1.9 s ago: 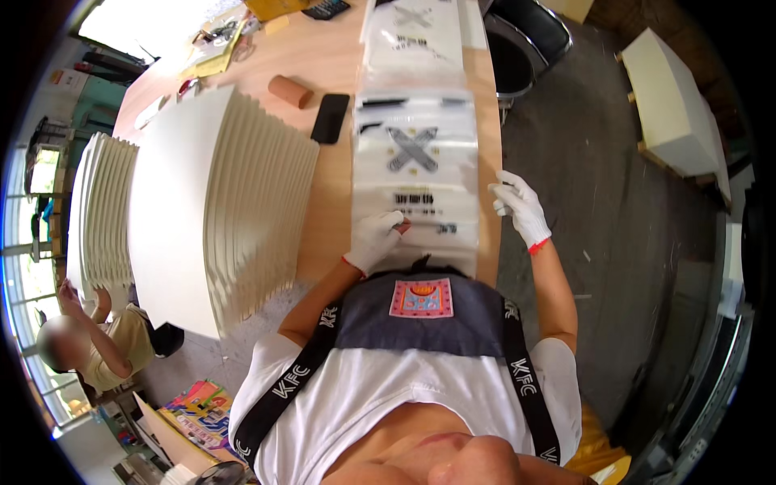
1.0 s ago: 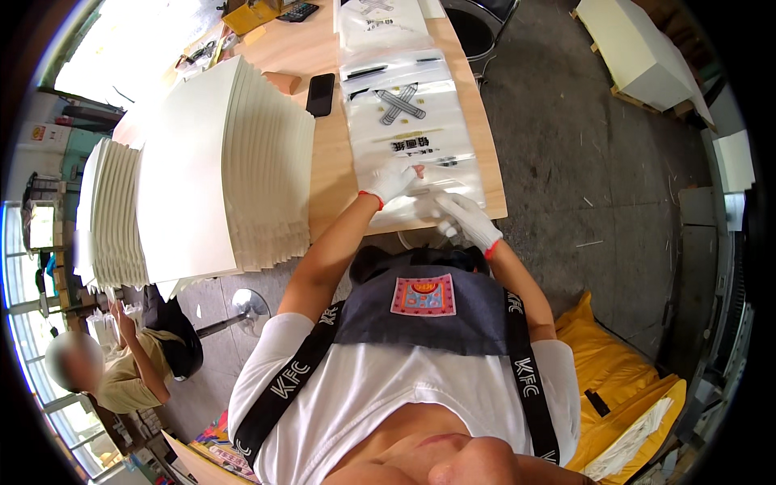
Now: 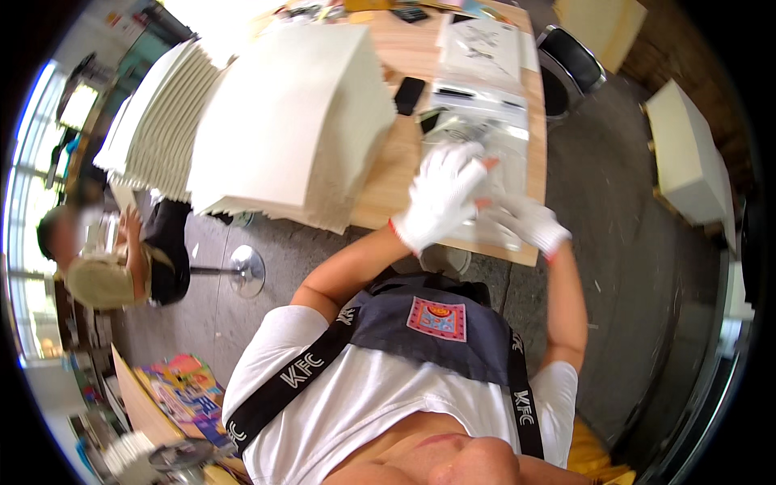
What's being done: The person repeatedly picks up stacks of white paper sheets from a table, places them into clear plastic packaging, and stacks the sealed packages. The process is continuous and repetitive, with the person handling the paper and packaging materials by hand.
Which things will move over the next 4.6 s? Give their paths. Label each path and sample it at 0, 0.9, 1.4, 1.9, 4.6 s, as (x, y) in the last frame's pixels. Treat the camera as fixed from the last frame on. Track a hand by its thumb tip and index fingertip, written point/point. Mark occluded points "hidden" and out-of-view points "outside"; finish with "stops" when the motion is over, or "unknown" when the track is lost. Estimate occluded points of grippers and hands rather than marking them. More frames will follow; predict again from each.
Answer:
clear printed plastic bag: (475, 170) (404, 228) (404, 228) hidden (476, 203)
bundle of white paper sheets: (273, 115) (267, 123) (318, 183) (426, 138) (475, 220)
left hand: (483, 198)/(494, 163) (294, 237)/(319, 231) (232, 236)/(245, 228) (405, 286)/(356, 204) (482, 257)/(484, 256)
right hand: (496, 212)/(494, 203) (311, 197)/(294, 182) (415, 166)/(412, 133) (420, 223)/(429, 159) (462, 274)/(469, 262)

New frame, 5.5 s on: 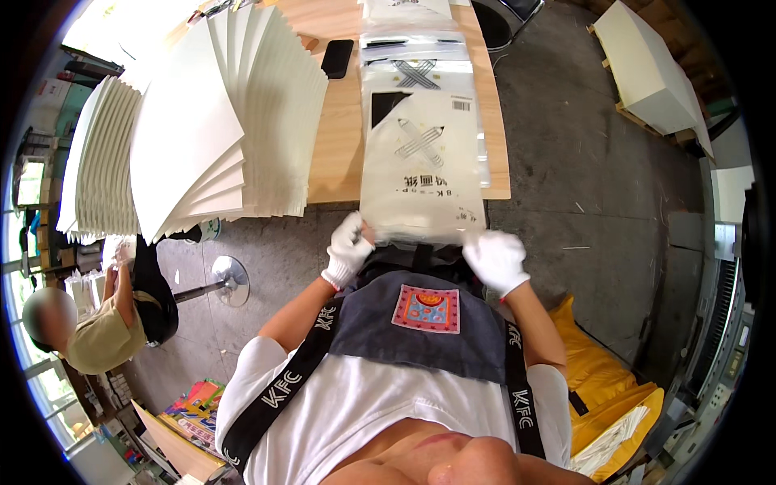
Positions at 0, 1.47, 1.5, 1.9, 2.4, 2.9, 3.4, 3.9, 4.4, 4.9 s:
clear printed plastic bag: (422, 164) outside outside outside stops
bundle of white paper sheets: (422, 167) outside outside outside stops
clear printed plastic bag: (422, 78) (422, 78) (422, 78) (422, 78) (422, 78) (424, 117) (427, 117) (423, 111) (423, 116) (436, 124)
left hand: (373, 242)/(368, 242) (379, 129)/(371, 115) (380, 137)/(372, 123) (383, 152)/(377, 141) (380, 138)/(375, 131) (431, 167)/(426, 165) (422, 109)/(425, 112) (436, 117)/(436, 109) (440, 138)/(442, 126) (409, 91)/(410, 88)
right hand: (468, 250)/(479, 255) outside outside (438, 21)/(441, 22) (476, 93)/(473, 82) (482, 195)/(478, 186) (441, 142)/(436, 151) (448, 123)/(445, 133) (462, 148)/(452, 156) (462, 174)/(467, 180)

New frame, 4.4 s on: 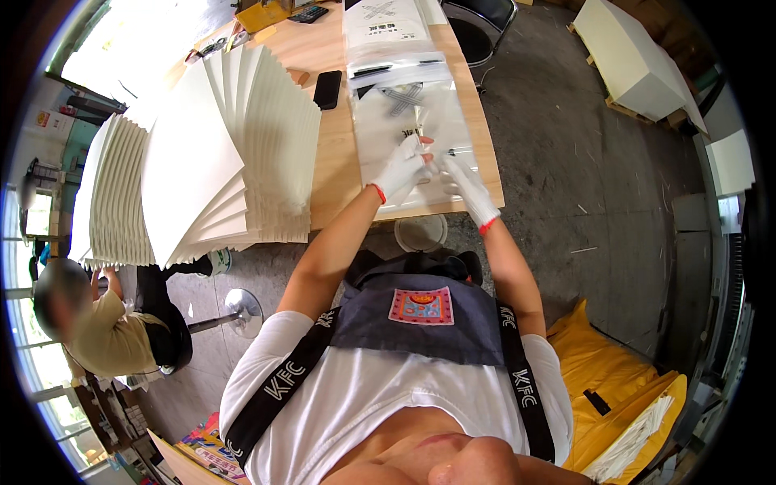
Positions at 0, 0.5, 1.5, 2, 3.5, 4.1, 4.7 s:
clear printed plastic bag: (410, 136) (424, 142) (406, 142) (406, 142) (406, 142) (397, 143) (425, 125)
bundle of white paper sheets: (189, 158) (189, 158) (189, 158) (185, 157) (528, 151) (451, 201) (449, 175)
left hand: (428, 155)/(429, 144) (394, 114)/(395, 111) (380, 207)/(373, 186) (292, 249)/(283, 243) (429, 192)/(405, 145) (415, 196)/(442, 180) (436, 196)/(454, 193)
right hand: (450, 162)/(442, 171) (454, 188)/(461, 193) (323, 169)/(311, 160) (240, 151)/(223, 146) (508, 212)/(512, 202) (466, 220)/(471, 212) (459, 174)/(457, 166)

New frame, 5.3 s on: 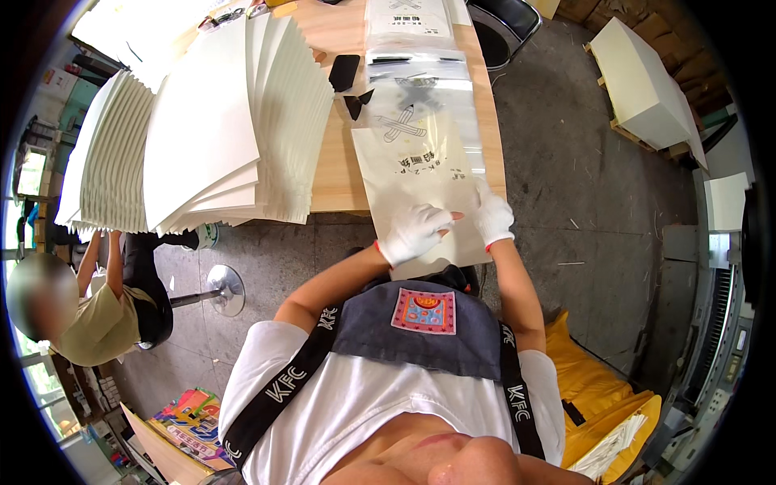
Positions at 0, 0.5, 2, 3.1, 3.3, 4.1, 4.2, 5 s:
clear printed plastic bag: (415, 155) (409, 174) (445, 43) (406, 16) stops
bundle of white paper sheets: (424, 194) (409, 192) (445, 37) (406, 14) stops
clear printed plastic bag: (443, 97) (443, 97) (443, 97) (443, 97) (443, 97) (433, 133) (435, 131) (430, 126)
left hand: (435, 222)/(444, 215) (360, 233)/(351, 237) (433, 116)/(420, 103) (372, 165)/(365, 150) (389, 164)/(386, 157) (429, 155)/(426, 158) (427, 144)/(425, 145) (431, 121)/(425, 97)
right hand: (470, 197)/(481, 183) (460, 256)/(469, 258) (461, 119)/(456, 106) (463, 66)/(464, 63) (488, 137)/(484, 131) (438, 174)/(427, 173) (437, 155)/(431, 155) (420, 156)/(421, 154)

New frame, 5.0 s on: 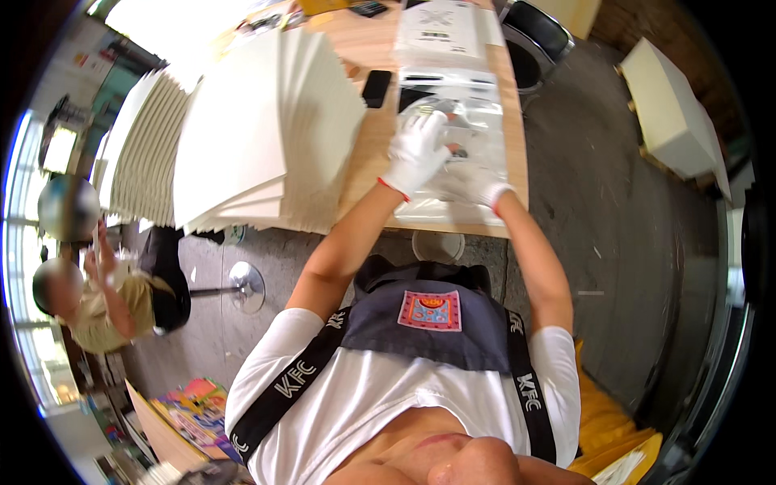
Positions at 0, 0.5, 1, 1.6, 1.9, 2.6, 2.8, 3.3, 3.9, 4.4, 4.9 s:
clear printed plastic bag: (453, 152) (411, 189) (411, 189) (411, 189) (421, 181) (440, 165) (443, 157) (468, 157) (442, 175) (444, 218) (450, 191)
bundle of white paper sheets: (230, 127) (231, 132) (247, 156) (287, 179) (409, 99) (494, 202) (485, 204) (477, 170) (441, 207) (444, 221) (451, 183)
left hand: (456, 146)/(450, 122) (324, 222)/(319, 221) (258, 258)/(270, 241) (236, 269)/(245, 240) (402, 260)/(369, 201) (453, 120)/(464, 101) (461, 160)/(481, 142) (499, 243)/(505, 247) (397, 237)/(398, 232) (385, 300)/(380, 294) (388, 251)/(386, 246)
right hand: (444, 180)/(445, 177) (309, 173)/(288, 155) (340, 190)/(325, 183) (336, 165)/(320, 144) (387, 232)/(400, 172) (505, 274)/(514, 265) (497, 256)/(507, 249) (470, 199)/(475, 188) (495, 238)/(504, 239) (480, 319)/(484, 322) (496, 300)/(498, 307)

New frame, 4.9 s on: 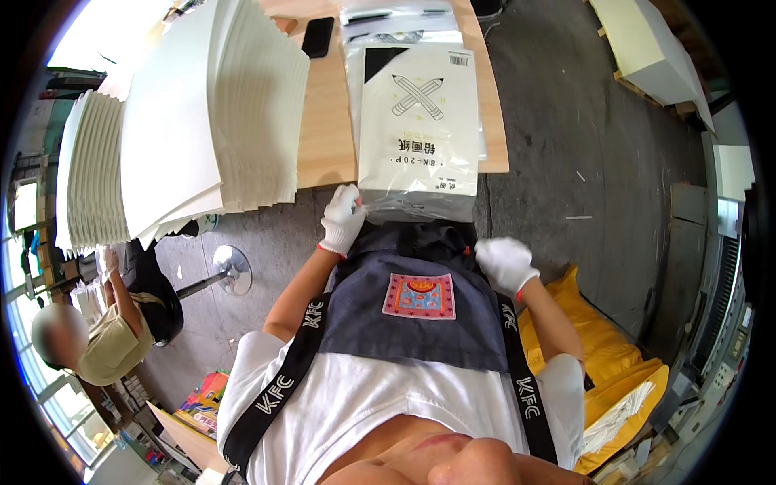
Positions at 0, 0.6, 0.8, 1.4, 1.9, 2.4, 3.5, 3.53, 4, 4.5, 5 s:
clear printed plastic bag: (418, 131) (396, 135) (392, 133) (416, 128) outside outside outside stops
bundle of white paper sheets: (418, 121) (398, 125) (394, 123) (416, 121) outside outside outside stops
clear printed plastic bag: (406, 38) (406, 38) (406, 38) (406, 38) (406, 38) (406, 38) (406, 38) (406, 38) (419, 85) (417, 89) (413, 92)
left hand: (360, 205)/(357, 201) (397, 223)/(400, 217) (430, 229)/(424, 230) (378, 186)/(376, 191) (369, 90)/(356, 79) (371, 135)/(358, 120) (414, 145)/(409, 139) (421, 148)/(415, 142) (422, 116)/(414, 125) (420, 67)/(420, 62) (406, 113)/(397, 82)
right hand: (486, 242)/(488, 249) (443, 174)/(441, 187) (440, 173)/(445, 185) (472, 187)/(462, 188) (457, 19)/(439, 8) outside (481, 142)/(473, 131) (479, 148)/(471, 137) (440, 136)/(429, 131) (430, 119)/(429, 108) (432, 125)/(432, 119)

